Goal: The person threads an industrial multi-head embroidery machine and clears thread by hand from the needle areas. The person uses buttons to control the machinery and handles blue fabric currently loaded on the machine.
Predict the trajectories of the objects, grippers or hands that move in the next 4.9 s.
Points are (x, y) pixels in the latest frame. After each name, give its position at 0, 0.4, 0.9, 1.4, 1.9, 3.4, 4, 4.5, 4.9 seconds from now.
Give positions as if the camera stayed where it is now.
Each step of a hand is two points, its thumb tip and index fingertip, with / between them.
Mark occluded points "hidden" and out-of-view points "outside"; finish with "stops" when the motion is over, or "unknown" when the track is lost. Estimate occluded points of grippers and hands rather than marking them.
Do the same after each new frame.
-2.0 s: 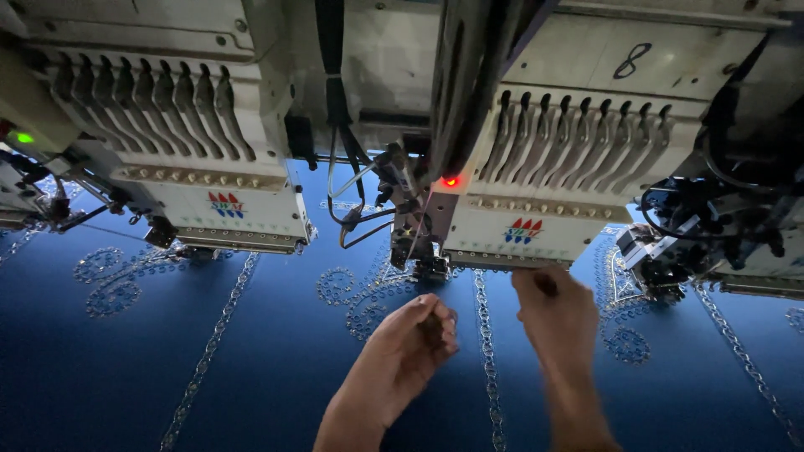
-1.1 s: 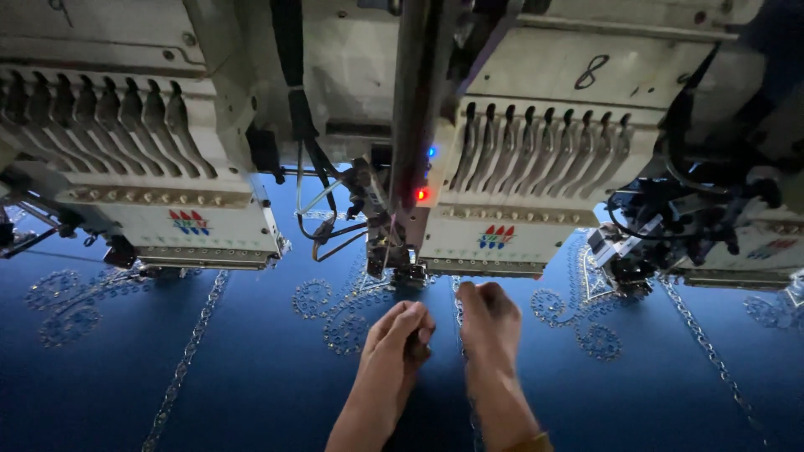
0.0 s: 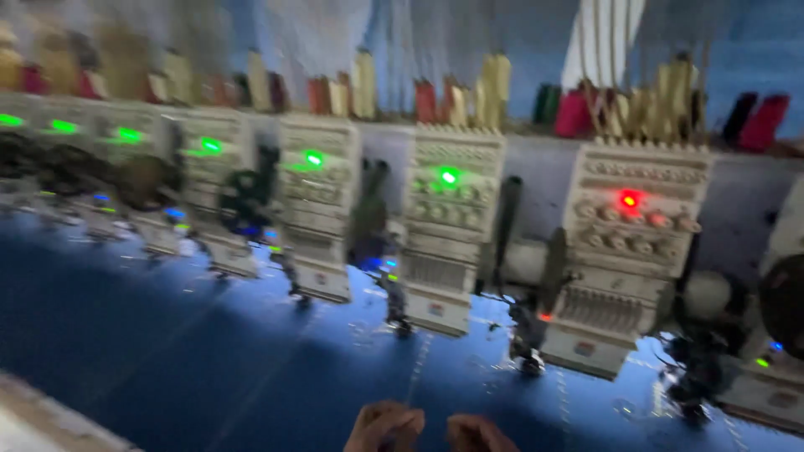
left hand: (419, 411)/(412, 428) outside unknown
right hand: (466, 422)/(449, 414) outside unknown

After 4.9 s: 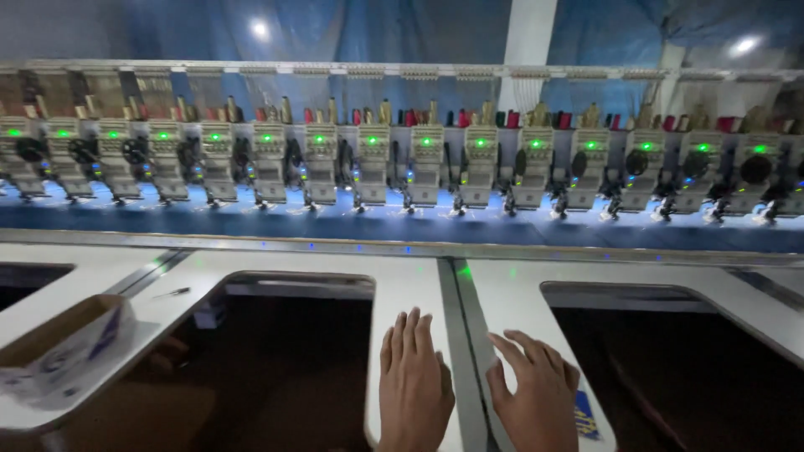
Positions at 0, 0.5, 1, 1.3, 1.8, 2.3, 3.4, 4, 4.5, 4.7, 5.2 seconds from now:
left hand: (434, 358)/(427, 319) (393, 342)/(380, 307) (362, 314)/(354, 287) (368, 315)/(358, 290) (378, 304)/(370, 284) (375, 291)/(374, 283) (331, 301)/(331, 306) (326, 333)/(309, 326) (293, 286)/(283, 283) (307, 280)/(309, 282) (339, 319)/(336, 310)
right hand: (498, 370)/(489, 340) (447, 367)/(432, 343) (421, 341)/(415, 355) (421, 349)/(419, 362) (419, 318)/(405, 305) (412, 315)/(408, 294) (371, 355)/(377, 347) (364, 360)/(371, 347) (323, 344)/(330, 326) (331, 333)/(341, 312) (360, 330)/(360, 319)

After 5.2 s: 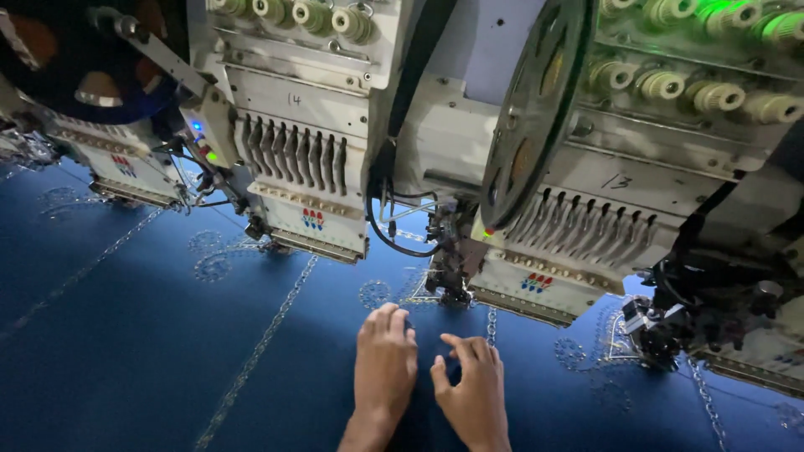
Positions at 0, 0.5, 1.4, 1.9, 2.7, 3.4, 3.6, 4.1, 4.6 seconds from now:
left hand: (413, 334)/(408, 314) (428, 371)/(406, 330) (485, 415)/(457, 362) (501, 401)/(503, 392) (481, 337)/(481, 341) (474, 407)/(480, 389) (479, 409)/(488, 398) (531, 420)/(567, 411) (560, 448)/outside
right hand: (443, 360)/(443, 338) (444, 374)/(452, 346) (526, 418)/(539, 391) (564, 428)/(567, 406) (495, 395)/(508, 379) (571, 377)/(587, 366) (561, 372)/(561, 366) (572, 429)/(564, 434) (583, 356)/(575, 356)

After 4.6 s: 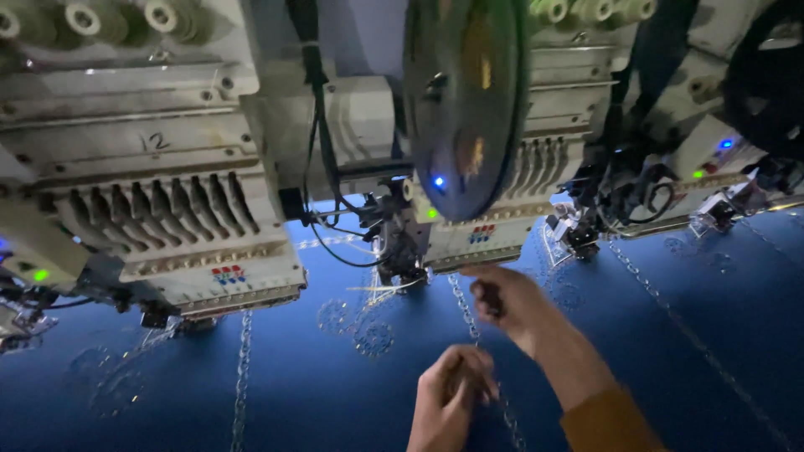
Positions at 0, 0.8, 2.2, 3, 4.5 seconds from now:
left hand: (475, 361)/(486, 369) (450, 345)/(461, 346) (521, 339)/(525, 338) outside/(437, 415) outside
right hand: (466, 277)/(461, 280) (481, 291)/(470, 291) (528, 336)/(520, 345) (483, 365)/(472, 359) outside

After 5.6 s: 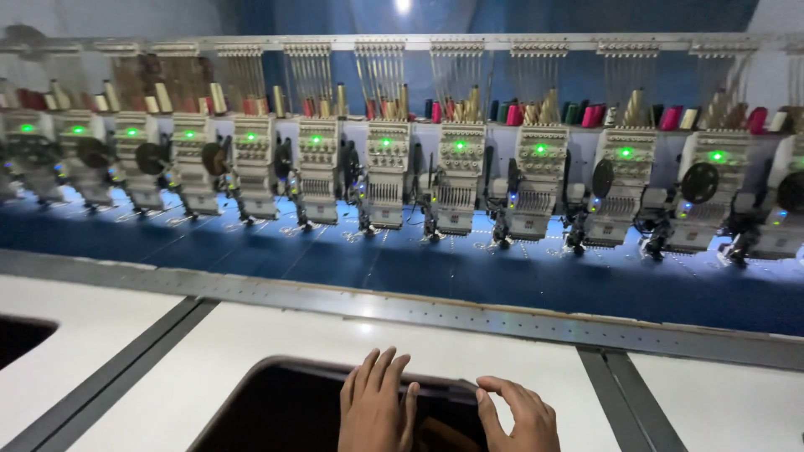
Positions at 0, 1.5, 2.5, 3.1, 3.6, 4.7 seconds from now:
left hand: (415, 385)/(408, 359) (417, 198)/(417, 196) (428, 193)/(428, 187) (429, 194)/(428, 188) (419, 216)/(413, 206) (549, 285)/(550, 264)
right hand: (480, 392)/(475, 383) (429, 200)/(428, 200) (432, 199)/(433, 194) (435, 198)/(434, 196) (440, 208)/(440, 206) (565, 299)/(574, 291)

